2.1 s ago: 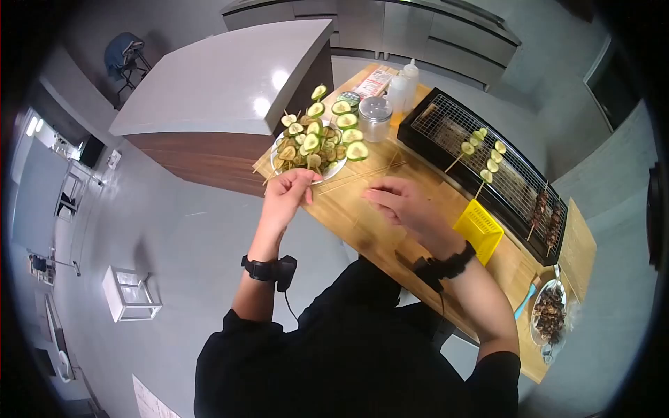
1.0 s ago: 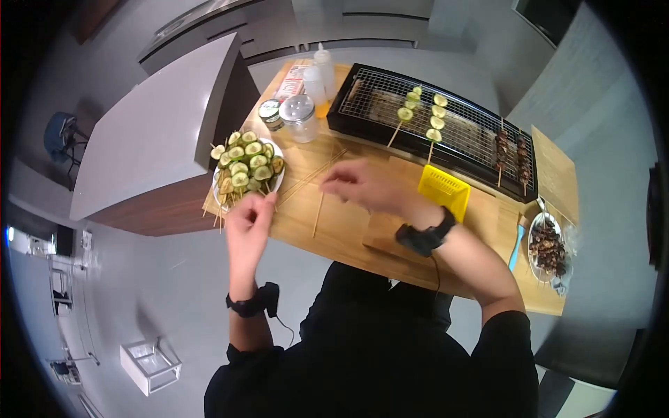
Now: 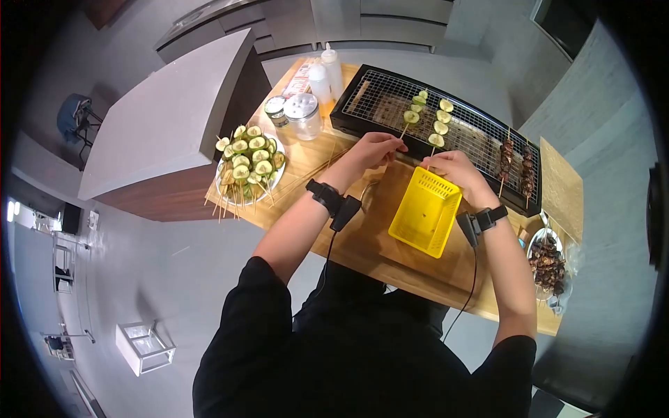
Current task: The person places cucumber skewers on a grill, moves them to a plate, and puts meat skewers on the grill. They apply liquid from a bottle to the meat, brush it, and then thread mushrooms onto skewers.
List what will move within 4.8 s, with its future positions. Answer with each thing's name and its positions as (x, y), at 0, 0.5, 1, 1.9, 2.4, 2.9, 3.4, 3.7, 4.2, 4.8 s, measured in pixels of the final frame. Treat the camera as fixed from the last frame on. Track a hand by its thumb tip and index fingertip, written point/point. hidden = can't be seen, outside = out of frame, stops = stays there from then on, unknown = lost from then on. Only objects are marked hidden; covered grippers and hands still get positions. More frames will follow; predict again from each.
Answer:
cucumber slice skewer: (415, 110) (407, 98) (250, 133) (217, 156) (222, 153) (224, 151) hidden hidden hidden hidden
cucumber slice skewer: (441, 123) (444, 110) (328, 115) (249, 145) (249, 149) (252, 155) hidden hidden hidden hidden
browned meat skewer: (506, 159) (506, 159) (506, 159) (506, 159) (506, 159) (506, 159) (506, 159) (506, 159) (507, 158) (526, 148)
browned meat skewer: (528, 173) (528, 173) (528, 173) (528, 173) (528, 173) (528, 173) (528, 173) (528, 173) (527, 172) (550, 164)
left hand: (400, 140)/(405, 151) (392, 140)/(399, 150) (250, 190)/(262, 194) (225, 197)/(234, 204) (231, 201)/(230, 212) (271, 207)/(260, 222) (432, 223)/(422, 225) (490, 223)/(491, 213) (511, 194)/(513, 192) (529, 191)/(532, 188)
right hand: (427, 160)/(424, 168) (438, 154)/(433, 157) (341, 182)/(347, 190) (262, 189)/(266, 196) (265, 197)/(269, 200) (327, 197)/(325, 197) (503, 214)/(494, 207) (524, 215)/(517, 207) (530, 200)/(522, 198) (553, 194)/(547, 194)

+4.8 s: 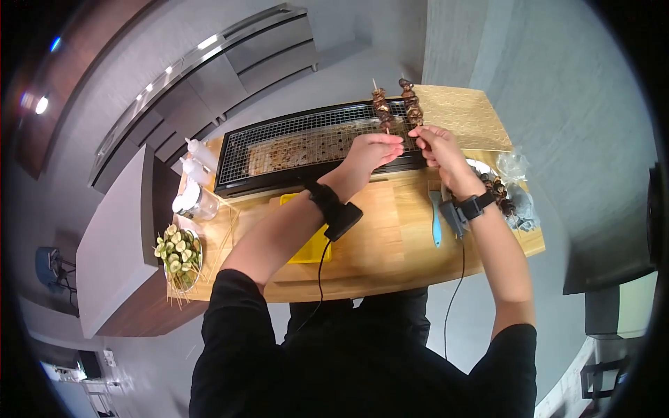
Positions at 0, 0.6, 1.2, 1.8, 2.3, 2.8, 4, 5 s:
browned meat skewer: (382, 109) (442, 122) stops
browned meat skewer: (411, 104) (459, 120) (456, 124) stops
dark meat skewer: hidden hidden hidden hidden hidden hidden (392, 162) (232, 161)
dark meat skewer: hidden hidden hidden hidden hidden (502, 201) (472, 163) (258, 144)
left hand: (393, 145)/(399, 141) (455, 144)/(462, 140) (460, 144)/(462, 148) (293, 193)/(302, 194) (377, 289)/(392, 289) (452, 235)/(459, 236) (386, 217)/(398, 221) (233, 187)/(241, 185)
right hand: (419, 131)/(412, 135) (466, 134)/(470, 144) (464, 148)/(468, 150) (435, 212)/(431, 211) (519, 228)/(519, 227) (516, 228)/(515, 228) (479, 207)/(469, 214) (253, 175)/(256, 180)

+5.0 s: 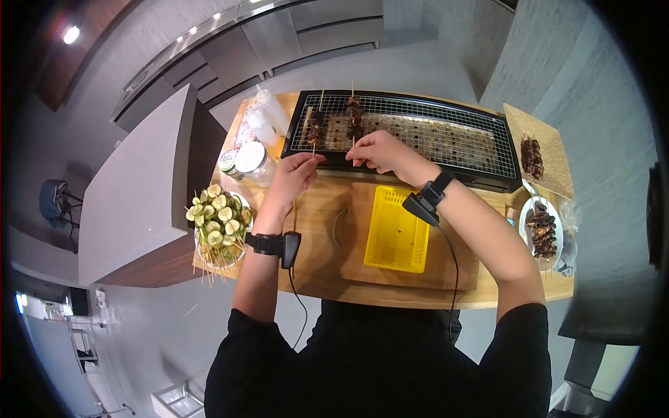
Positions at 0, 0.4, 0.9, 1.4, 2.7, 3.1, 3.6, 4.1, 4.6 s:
dark meat skewer: hidden hidden hidden hidden (523, 198) (424, 126) (399, 123) (402, 120) (405, 121)
dark meat skewer: hidden hidden hidden hidden (557, 215) (485, 142) (446, 134) stops
left hand: (315, 159)/(324, 159) (315, 151)/(320, 156) (323, 154)/(304, 160) (456, 204)/(454, 201) (525, 247)/(529, 247) (429, 174)/(437, 176) (402, 163)/(412, 165) (401, 162)/(407, 167) (408, 166)/(412, 170)
right hand: (350, 154)/(351, 160) (348, 152)/(351, 158) (372, 161)/(376, 168) (559, 248)/(554, 244) (556, 250)/(550, 259) (494, 183)/(491, 191) (450, 164)/(447, 174) (448, 173)/(446, 182) (448, 176)/(445, 183)

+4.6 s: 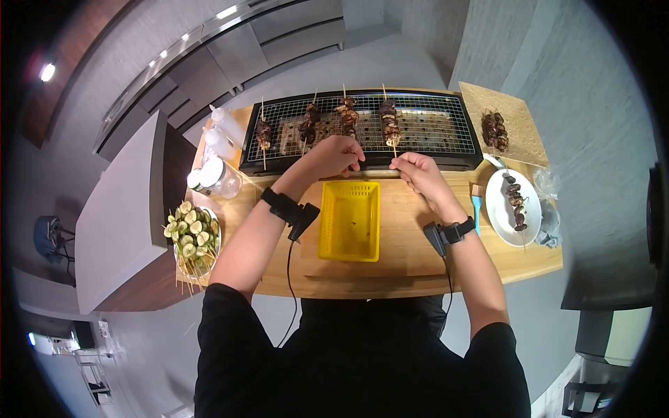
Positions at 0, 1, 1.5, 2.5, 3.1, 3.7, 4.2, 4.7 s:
dark meat skewer: (347, 116) (370, 113) (359, 115) stops
dark meat skewer: (515, 202) (515, 202) (515, 202) (515, 202) (516, 203) (523, 186) (445, 119) (443, 119)
left hand: (353, 158)/(359, 161) (359, 154)/(367, 153) (356, 151)/(359, 150) (406, 186)/(400, 185) (417, 237)/(416, 233) (347, 231)/(348, 231) (299, 236)/(301, 236) (299, 233)/(300, 236)
right hand: (395, 162)/(392, 169) (399, 158)/(394, 163) (403, 159)/(398, 163) (470, 191)/(465, 193) (524, 245)/(522, 252) (530, 242)/(523, 248) (463, 154)/(457, 160) (453, 154)/(449, 159)

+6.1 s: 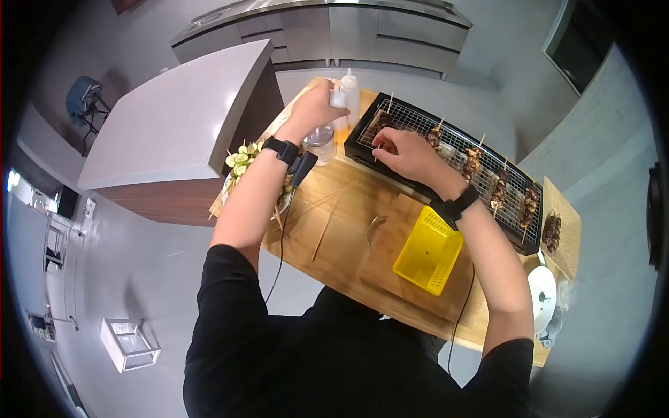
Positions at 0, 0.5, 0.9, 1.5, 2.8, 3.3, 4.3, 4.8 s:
squeeze bottle of yellow oil: (338, 106) (340, 83) (411, 129) (444, 135) (426, 123) (423, 137) (432, 129) (432, 132)
left hand: (349, 112)/(332, 89) (351, 87)/(334, 67) (418, 114)/(407, 94) (370, 137)/(369, 146) (381, 152)/(379, 165) stops
right hand: (378, 153)/(380, 146) (403, 141)/(407, 129) (409, 149)/(412, 125) (442, 151)/(442, 131) (439, 136)/(432, 113) (437, 149)/(427, 126) (445, 146)/(440, 120) (444, 145)/(436, 121)

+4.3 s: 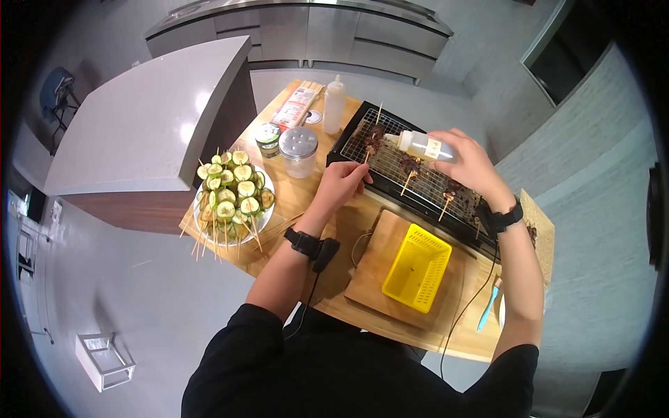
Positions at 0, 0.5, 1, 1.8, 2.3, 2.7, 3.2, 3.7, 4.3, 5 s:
dark meat skewer: (412, 165) (412, 165) (412, 165) (421, 161) (420, 160) (420, 159) (419, 159) (421, 153) (427, 170) (429, 159)
squeeze bottle of yellow oil: (424, 146) (423, 148) (421, 152) (465, 181) (464, 162) (459, 178) (464, 159) (464, 170) (466, 167) (465, 181)
left hand: (366, 166)/(367, 181) (367, 167)/(368, 185) (367, 166)/(367, 185) (408, 198)/(400, 209) (407, 190)/(398, 206) (412, 191)/(400, 208) (408, 186)/(400, 205) (403, 179)/(404, 200) (407, 187)/(406, 205) (408, 182)/(411, 197)
right hand: (438, 165)/(434, 138) (434, 163)/(428, 138) (434, 167)/(428, 142) (474, 199)/(474, 173) (470, 177)/(469, 153) (467, 196)/(464, 170) (470, 176)/(470, 152) (470, 188)/(469, 162) (472, 182)/(473, 159) (471, 197)/(469, 172)

